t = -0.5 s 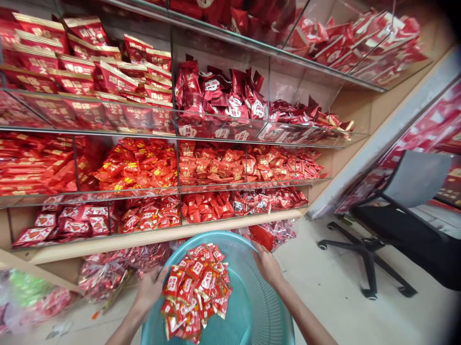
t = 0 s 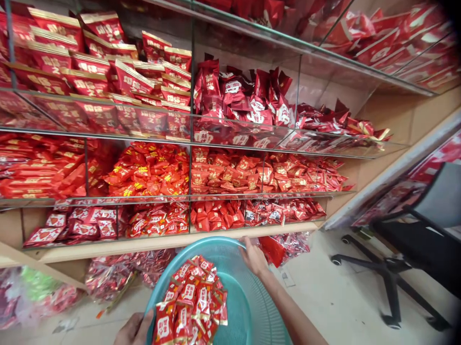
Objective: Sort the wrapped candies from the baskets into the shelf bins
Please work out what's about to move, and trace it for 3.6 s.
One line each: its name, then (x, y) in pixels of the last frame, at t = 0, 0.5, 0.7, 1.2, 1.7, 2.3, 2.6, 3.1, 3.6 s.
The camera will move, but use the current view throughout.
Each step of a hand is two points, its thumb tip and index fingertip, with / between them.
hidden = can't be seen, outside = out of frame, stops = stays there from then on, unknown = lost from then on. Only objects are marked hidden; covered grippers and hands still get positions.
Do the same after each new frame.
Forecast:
teal plastic basket of red wrapped candies: (218, 303) (211, 300) (215, 292) (224, 295) (222, 297) (226, 290) (225, 291) (221, 294) (222, 299)
right hand: (242, 247)/(241, 244) (230, 244)/(231, 243) (233, 242)/(233, 241) (247, 245)/(248, 244) (248, 215)/(243, 210) (243, 211)/(240, 204) (244, 213)/(243, 207) (247, 214)/(246, 210) (250, 225)/(251, 221)

